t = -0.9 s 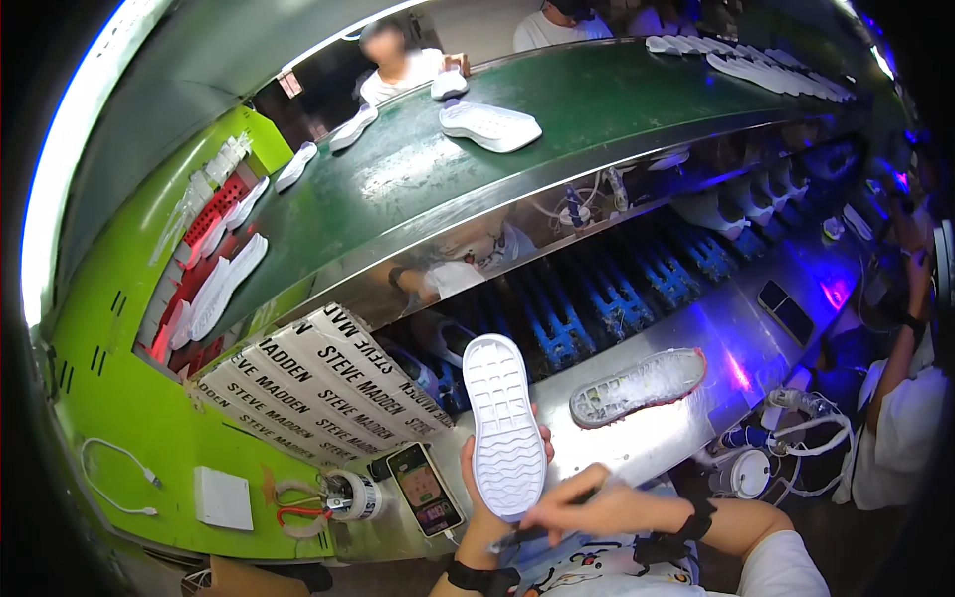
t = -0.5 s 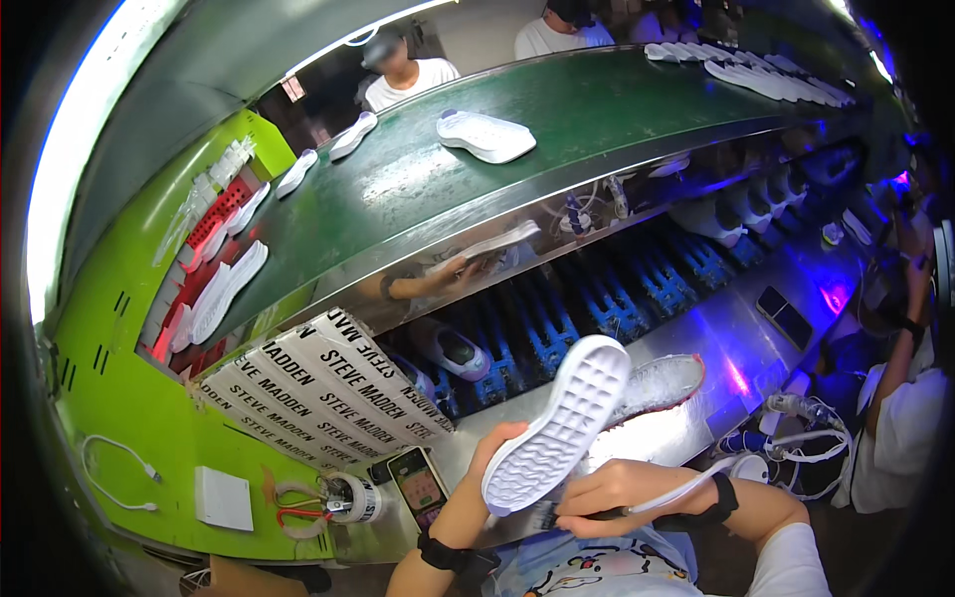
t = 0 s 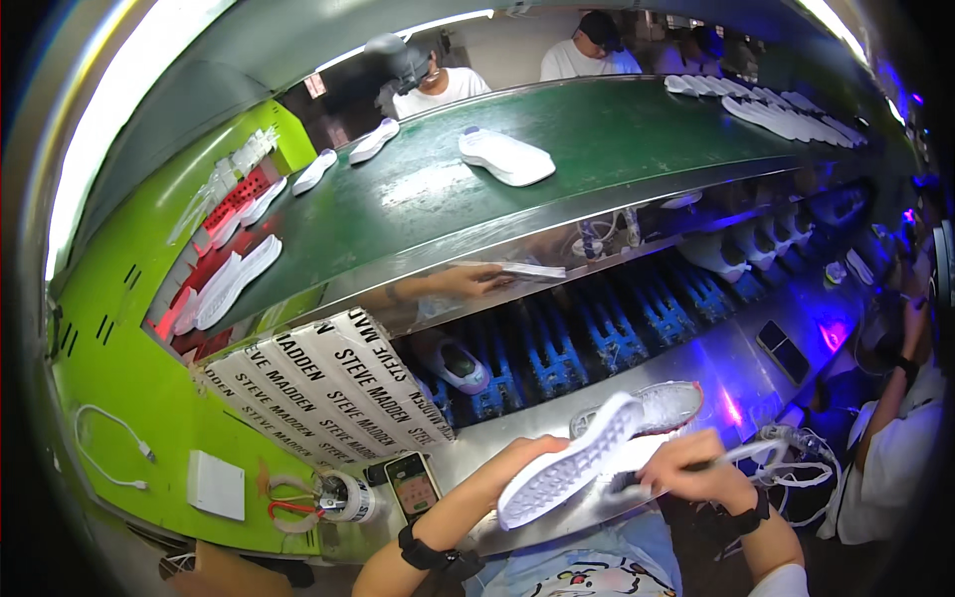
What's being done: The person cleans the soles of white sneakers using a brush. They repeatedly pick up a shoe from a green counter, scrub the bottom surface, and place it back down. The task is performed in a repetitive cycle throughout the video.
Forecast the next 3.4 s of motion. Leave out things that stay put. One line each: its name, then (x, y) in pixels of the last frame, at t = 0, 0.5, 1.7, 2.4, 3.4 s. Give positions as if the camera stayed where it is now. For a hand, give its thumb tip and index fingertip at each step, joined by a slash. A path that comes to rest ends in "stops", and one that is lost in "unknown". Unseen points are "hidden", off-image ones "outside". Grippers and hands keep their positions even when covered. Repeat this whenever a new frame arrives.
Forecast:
white sneaker sole: (570, 460) (285, 260) stops
white sneaker sole: (507, 157) (507, 157) (519, 444) (544, 459) (561, 416)
black brush with hose: (657, 475) (671, 425) (547, 534) (626, 473) (587, 491)
left hand: (565, 442)/(580, 456) (439, 192)/(450, 209) (490, 460)/(530, 441) (542, 436)/(571, 447) (522, 420)/(576, 411)
right hand: (645, 479)/(640, 484) (660, 441)/(666, 417) (556, 530)/(542, 515) (620, 495)/(603, 487) (585, 502)/(575, 511)

